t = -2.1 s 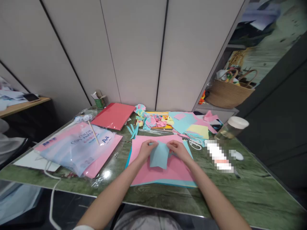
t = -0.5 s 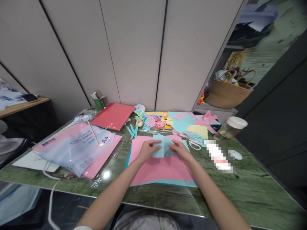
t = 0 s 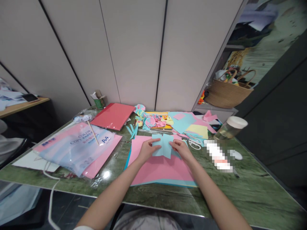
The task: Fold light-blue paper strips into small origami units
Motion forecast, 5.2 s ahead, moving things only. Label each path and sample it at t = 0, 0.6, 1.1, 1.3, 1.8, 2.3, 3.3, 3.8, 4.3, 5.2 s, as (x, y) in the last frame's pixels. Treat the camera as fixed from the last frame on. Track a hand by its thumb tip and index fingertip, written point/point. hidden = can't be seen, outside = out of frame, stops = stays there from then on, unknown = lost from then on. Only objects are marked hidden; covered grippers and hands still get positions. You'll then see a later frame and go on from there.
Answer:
light-blue paper strip: (158, 145) (157, 142) (159, 141) (158, 140) (155, 137) (156, 137) (163, 157) (163, 159) (163, 162) (164, 162)
left hand: (161, 146)/(160, 140) (162, 147)/(160, 137) (162, 148)/(161, 140) (161, 147)/(160, 140) (158, 144)/(157, 138) (160, 147)/(160, 141) (159, 166)/(165, 149) (158, 167)/(163, 154) (156, 171)/(161, 166) (157, 166)/(162, 160)
right hand: (171, 142)/(174, 147) (171, 142)/(174, 147) (170, 143)/(167, 143) (169, 144)/(169, 148) (170, 143)/(170, 147) (169, 145)/(167, 149) (190, 168)/(184, 161) unknown

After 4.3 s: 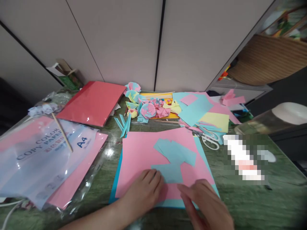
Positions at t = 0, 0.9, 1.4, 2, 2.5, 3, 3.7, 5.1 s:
light-blue paper strip: (168, 173) (169, 176) (167, 182) (163, 183) (163, 183) (165, 176) stops
left hand: (157, 190)/(164, 180) (160, 183)/(166, 173) (158, 183)/(165, 180) (154, 175)/(159, 174) (156, 174)/(159, 174) (157, 188)/(159, 189) (166, 209)/(169, 190) (167, 217)/(167, 187)

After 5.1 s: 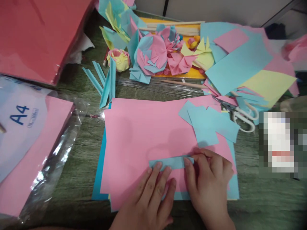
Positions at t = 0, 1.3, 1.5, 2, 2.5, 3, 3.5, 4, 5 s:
left hand: (172, 216)/(174, 181) (172, 213)/(174, 180) (173, 213)/(174, 180) (174, 214)/(174, 181) (176, 218)/(180, 184) (181, 228)/(181, 183) (181, 227)/(184, 185) (180, 225)/(182, 184) (167, 214)/(163, 187)
right hand: (186, 161)/(190, 160) (184, 160)/(189, 159) (184, 159)/(190, 158) (185, 159)/(190, 158) (185, 158)/(191, 158) (184, 159)/(191, 158) (198, 214)/(202, 217) (195, 199)/(197, 197) (190, 168)/(199, 169)

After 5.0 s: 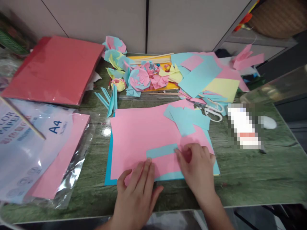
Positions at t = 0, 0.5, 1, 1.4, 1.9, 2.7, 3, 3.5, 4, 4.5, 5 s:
light-blue paper strip: (162, 151) (163, 152) (169, 158) (170, 157) (163, 147) (174, 147) (168, 157) (161, 143) (164, 162) (172, 165) (167, 165)
left hand: (160, 183)/(156, 165) (152, 168)/(158, 157) (158, 157)/(160, 156) (163, 152)/(164, 154) (154, 142)/(153, 144) (147, 138)/(148, 141) (166, 153)/(166, 155) (153, 141)/(152, 145) (169, 157)/(167, 146) (167, 153)/(161, 153) (164, 150)/(164, 152)
right hand: (176, 152)/(183, 152) (186, 149)/(190, 153) (177, 157)/(172, 153) (172, 150)/(169, 153) (183, 138)/(179, 138) (181, 142)/(181, 146) (172, 150)/(171, 153) (191, 135)/(186, 137) (174, 150)/(178, 153) (178, 150)/(172, 147) (174, 152)/(169, 154)

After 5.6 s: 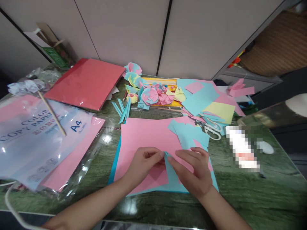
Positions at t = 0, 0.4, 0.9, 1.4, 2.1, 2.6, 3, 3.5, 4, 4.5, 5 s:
light-blue paper strip: (171, 171) (170, 170) (171, 170) (173, 170) (174, 174) (172, 180) (175, 178) (177, 144) (179, 142) (176, 141) (175, 140)
left hand: (164, 154)/(166, 159) (166, 152)/(166, 159) (167, 154)/(167, 161) (167, 153)/(165, 157) (167, 155)/(165, 159) (169, 160)/(165, 163) (167, 158)/(165, 162) (167, 160)/(168, 157) (170, 162)/(168, 158) (168, 158)/(166, 150) (171, 160)/(165, 153)
right hand: (176, 162)/(169, 161) (174, 162)/(172, 155) (169, 157)/(177, 162) (170, 157)/(177, 161) (170, 159)/(175, 162) (168, 161)/(170, 166) (169, 161)/(175, 165) (178, 159)/(175, 157) (176, 160)/(174, 153) (173, 157)/(173, 155) (172, 156)/(175, 153)

